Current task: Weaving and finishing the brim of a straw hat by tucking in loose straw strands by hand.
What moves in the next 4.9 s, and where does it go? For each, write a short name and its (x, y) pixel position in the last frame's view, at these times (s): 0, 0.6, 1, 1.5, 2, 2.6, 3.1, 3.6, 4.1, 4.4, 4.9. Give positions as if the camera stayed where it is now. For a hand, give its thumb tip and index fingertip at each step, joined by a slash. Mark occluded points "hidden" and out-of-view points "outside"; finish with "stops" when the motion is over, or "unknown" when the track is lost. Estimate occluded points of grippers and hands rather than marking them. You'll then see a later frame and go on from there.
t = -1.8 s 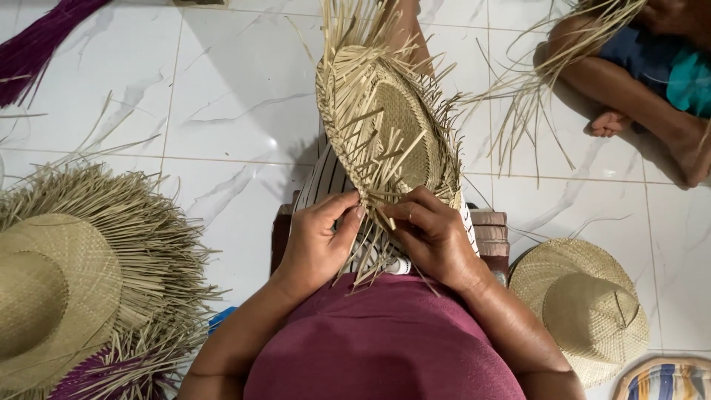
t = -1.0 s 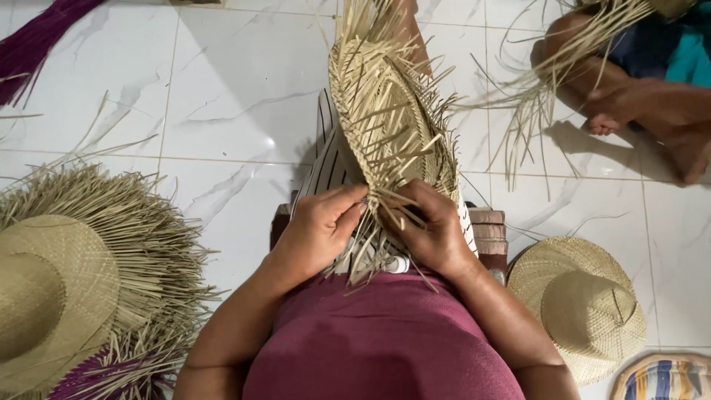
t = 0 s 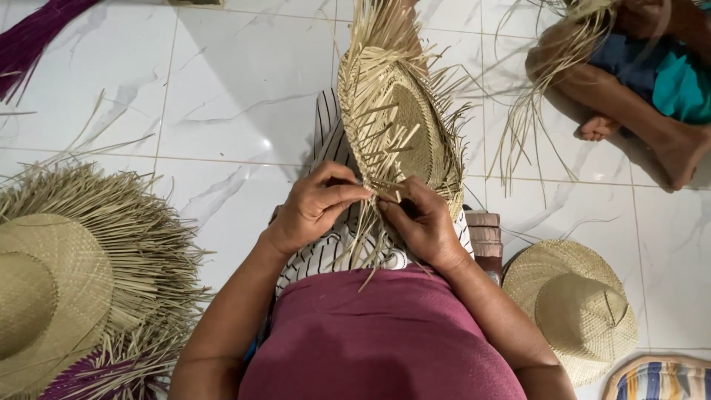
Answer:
left hand: (355, 193)/(370, 193) (351, 204)/(352, 202) (357, 194)/(355, 189) (358, 199)/(356, 192) (356, 187)/(348, 182) (340, 187)/(329, 175) (361, 193)/(361, 198) (355, 193)/(356, 194) (354, 195)/(349, 187) (352, 196)/(351, 193) (357, 198)/(352, 193)
right hand: (379, 207)/(385, 204) (381, 206)/(385, 201) (381, 206)/(387, 204) (380, 208)/(387, 209) (380, 208)/(387, 210) (384, 206)/(375, 196) (397, 218)/(374, 210) (419, 223)/(391, 207) (391, 221)/(380, 214) (391, 209)/(377, 203) (387, 209)/(376, 203)

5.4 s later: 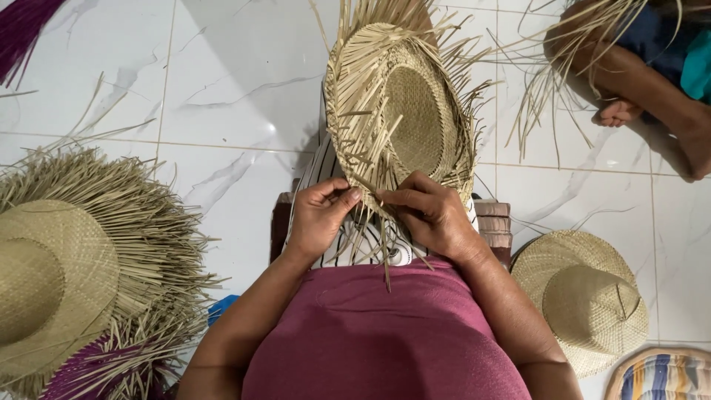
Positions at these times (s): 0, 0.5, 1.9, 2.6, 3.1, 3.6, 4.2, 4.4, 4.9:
unfinished straw hat with loose strands: (400, 117) (400, 117) (400, 120) (422, 97) (434, 111) (428, 110) (430, 107) (434, 111) (435, 110)
left hand: (362, 193)/(358, 190) (363, 196)/(359, 191) (360, 196)/(375, 187) (373, 170)/(389, 117) (372, 167)/(382, 158) (366, 159)/(364, 150) (366, 163)/(362, 153) (368, 160)/(362, 151) (360, 156)/(355, 142)
right hand: (395, 202)/(381, 199) (395, 207)/(382, 204) (395, 209)/(389, 205) (407, 179)/(405, 170) (391, 170)/(393, 165) (384, 177)/(386, 170) (383, 181)/(384, 174) (380, 181)/(383, 176) (385, 175)/(376, 165)

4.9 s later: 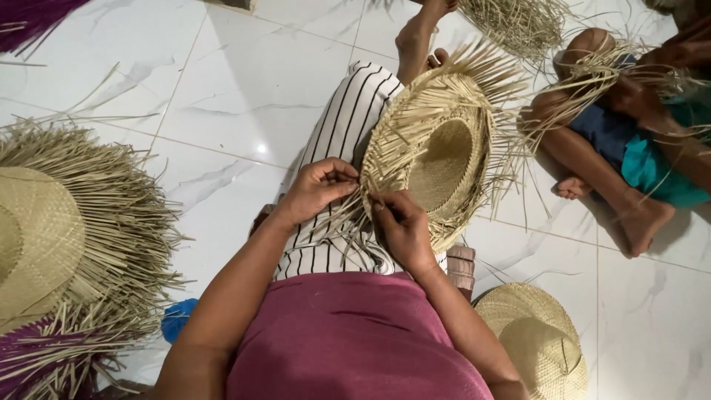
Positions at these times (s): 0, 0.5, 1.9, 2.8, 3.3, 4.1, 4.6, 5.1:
unfinished straw hat with loose strands: (428, 162) (426, 159) (427, 154) (437, 155) stops
right hand: (375, 210)/(370, 199) (370, 202)/(364, 190) (385, 231)/(363, 209) (393, 223)/(382, 205) (382, 211)/(368, 188) (376, 206)/(367, 192) (377, 200)/(368, 195) (373, 199)/(368, 194)

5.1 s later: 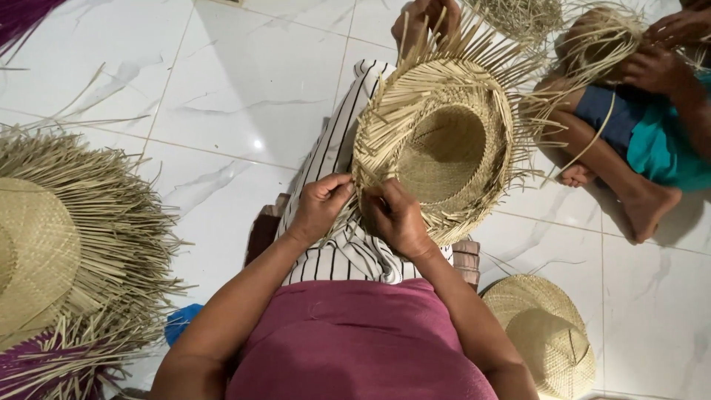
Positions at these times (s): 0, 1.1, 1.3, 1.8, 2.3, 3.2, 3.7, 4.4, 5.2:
left hand: (350, 186)/(354, 178) (336, 183)/(347, 179) (336, 191)/(346, 188) (330, 192)/(344, 189) (346, 179)/(354, 179) (346, 185)/(346, 179) (350, 184)/(346, 179) (350, 182)/(345, 181) (355, 178)/(344, 172)

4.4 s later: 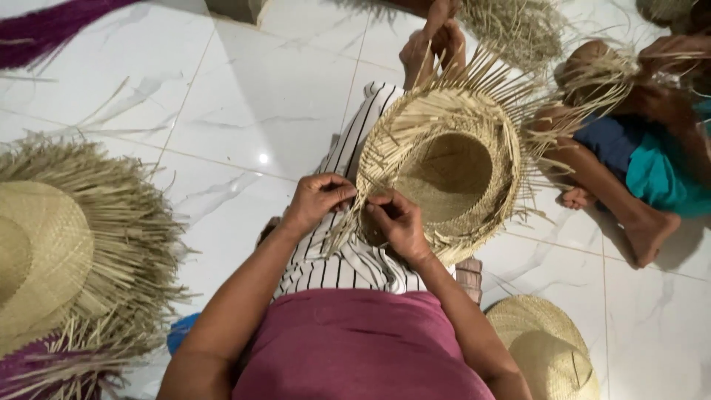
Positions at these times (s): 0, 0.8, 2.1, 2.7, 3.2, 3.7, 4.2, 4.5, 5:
right hand: (368, 209)/(372, 202) (367, 210)/(369, 203) (385, 233)/(366, 202) (390, 236)/(370, 210) (388, 238)/(370, 211) (390, 236)/(372, 210) (380, 220)/(371, 206) (374, 218)/(366, 204) (378, 215)/(370, 202)

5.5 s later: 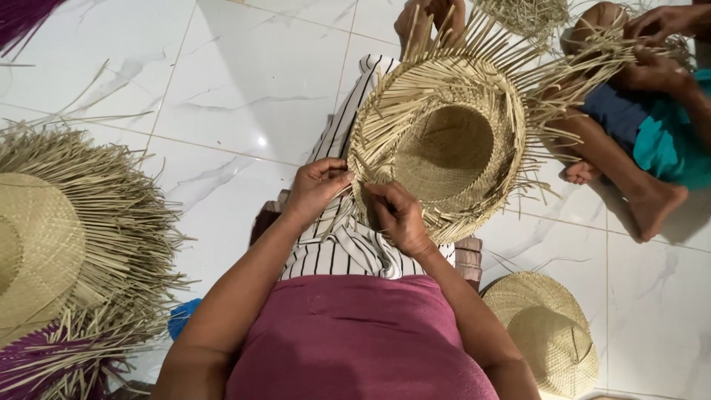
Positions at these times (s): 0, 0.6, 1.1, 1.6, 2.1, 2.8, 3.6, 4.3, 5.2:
unfinished straw hat with loose strands: (438, 149) (438, 149) (439, 150) (440, 148) (440, 155) (442, 153) (447, 157) (444, 159) (449, 162)
left hand: (351, 175)/(347, 165) (351, 180)/(348, 173) (342, 181)/(349, 171) (345, 185)/(353, 174) (334, 222)/(359, 199) (347, 182)/(357, 182) (337, 179)/(348, 175) (336, 219)/(342, 220) (344, 185)/(352, 183)
right hand: (375, 202)/(365, 188) (374, 201)/(364, 190) (369, 199)/(361, 188) (376, 193)/(367, 193) (368, 196)/(367, 190) stops

